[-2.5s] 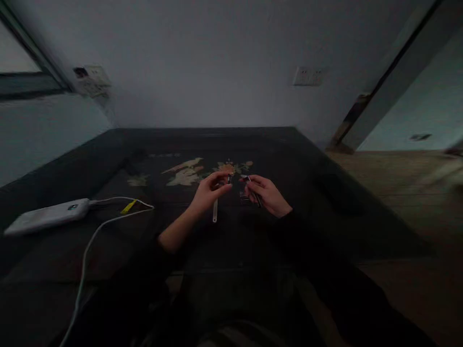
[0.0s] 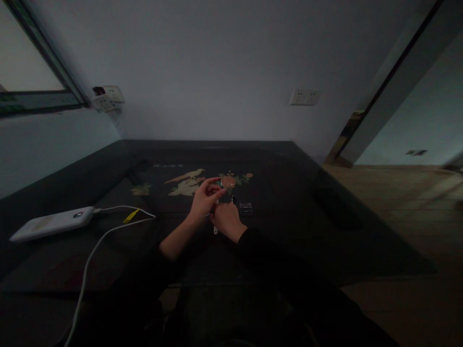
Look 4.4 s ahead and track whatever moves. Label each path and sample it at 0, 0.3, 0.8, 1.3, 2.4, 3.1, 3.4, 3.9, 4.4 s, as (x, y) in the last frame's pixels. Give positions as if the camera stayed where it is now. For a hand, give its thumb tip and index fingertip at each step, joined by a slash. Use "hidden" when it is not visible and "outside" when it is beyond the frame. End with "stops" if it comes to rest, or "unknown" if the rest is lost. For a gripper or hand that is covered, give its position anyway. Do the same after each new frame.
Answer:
silver nail file: (216, 226) (219, 210) (225, 183) (234, 182) (242, 177) (243, 176) (238, 180) (234, 188) (234, 187)
small artificial nail on a holder: (221, 185) (218, 183) (219, 184) (225, 191) (230, 191) (231, 191) (231, 193) (229, 201) (228, 201)
left hand: (225, 191)/(220, 180) (224, 189)/(219, 179) (224, 189)/(219, 178) (231, 199)/(228, 186) (226, 192)/(225, 192) (231, 196)/(227, 195) (234, 205)/(234, 191) (235, 212)/(236, 198) (235, 213)/(236, 199)
right hand: (212, 213)/(215, 212) (217, 212)/(214, 207) (227, 192)/(223, 189) (228, 192)/(230, 200) (234, 188)/(236, 197) (235, 187)/(236, 192) (232, 190)/(231, 196) (231, 197)/(232, 205) (231, 197)/(233, 205)

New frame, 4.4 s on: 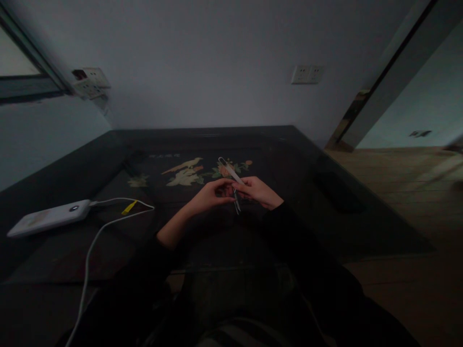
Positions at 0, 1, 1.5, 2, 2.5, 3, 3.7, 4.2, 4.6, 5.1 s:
silver nail file: (233, 173) (236, 167) (231, 169) (242, 178) (238, 179) stops
small artificial nail on a holder: (228, 189) (224, 175) (215, 167) (224, 173) stops
left hand: (235, 201)/(236, 186) (225, 178)/(226, 174) (216, 171)/(218, 166) (222, 177)/(226, 172) (221, 177)/(225, 170) (221, 176)/(225, 171) (222, 176)/(225, 172) (223, 177)/(225, 172) stops
right hand: (231, 184)/(233, 193) (238, 171)/(233, 179) (234, 176)/(231, 178) (246, 187)/(240, 185) (242, 191)/(237, 187) stops

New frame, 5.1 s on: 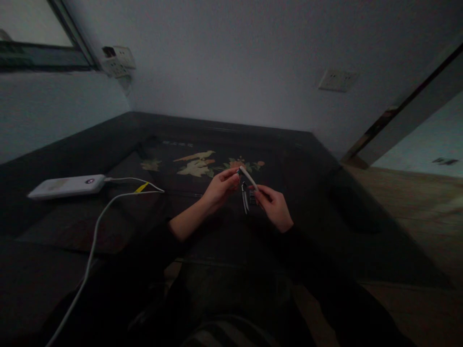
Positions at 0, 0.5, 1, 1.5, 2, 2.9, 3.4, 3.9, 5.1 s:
right hand: (253, 191)/(248, 188) (252, 192)/(246, 190) (251, 195)/(244, 193) (252, 193)/(247, 191) (254, 191)/(248, 190) (252, 192)/(248, 189) (251, 196)/(243, 197) (251, 193)/(247, 192) (250, 198)/(243, 197)

